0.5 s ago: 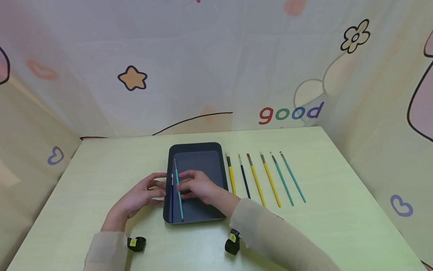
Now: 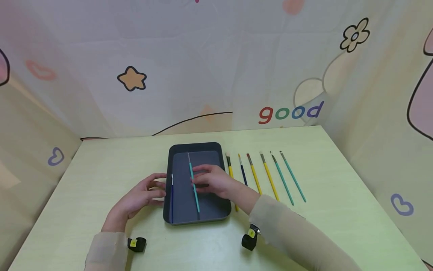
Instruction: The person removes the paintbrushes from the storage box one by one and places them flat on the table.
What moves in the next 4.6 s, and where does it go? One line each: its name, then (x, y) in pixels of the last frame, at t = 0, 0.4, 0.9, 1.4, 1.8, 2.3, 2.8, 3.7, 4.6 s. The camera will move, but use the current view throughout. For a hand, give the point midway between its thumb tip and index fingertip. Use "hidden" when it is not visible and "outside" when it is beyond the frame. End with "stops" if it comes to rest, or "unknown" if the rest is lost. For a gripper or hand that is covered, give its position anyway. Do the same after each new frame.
teal paintbrush: (194, 183) (208, 180) (236, 175) (264, 175) (282, 174) (300, 175) (304, 176) stops
right hand: (196, 173) (209, 170) (236, 166) (261, 165) (278, 165) (294, 166) (298, 168) (297, 168) (248, 157)

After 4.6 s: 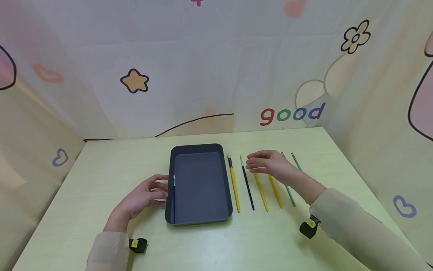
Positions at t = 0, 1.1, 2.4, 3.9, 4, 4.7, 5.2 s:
short blue paintbrush: (174, 199) (174, 199) (173, 200) (183, 192) (186, 189) (207, 177) (233, 179)
right hand: (249, 158) (194, 185) (177, 187) (185, 183) (188, 181) (209, 170) (231, 167)

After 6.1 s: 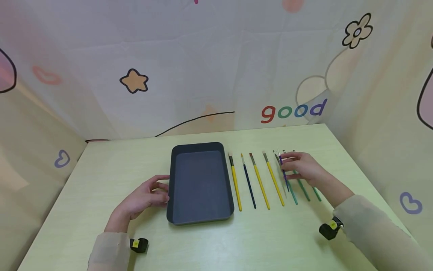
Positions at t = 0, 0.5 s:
short blue paintbrush: (283, 172) (306, 170)
right hand: (278, 159) (299, 159)

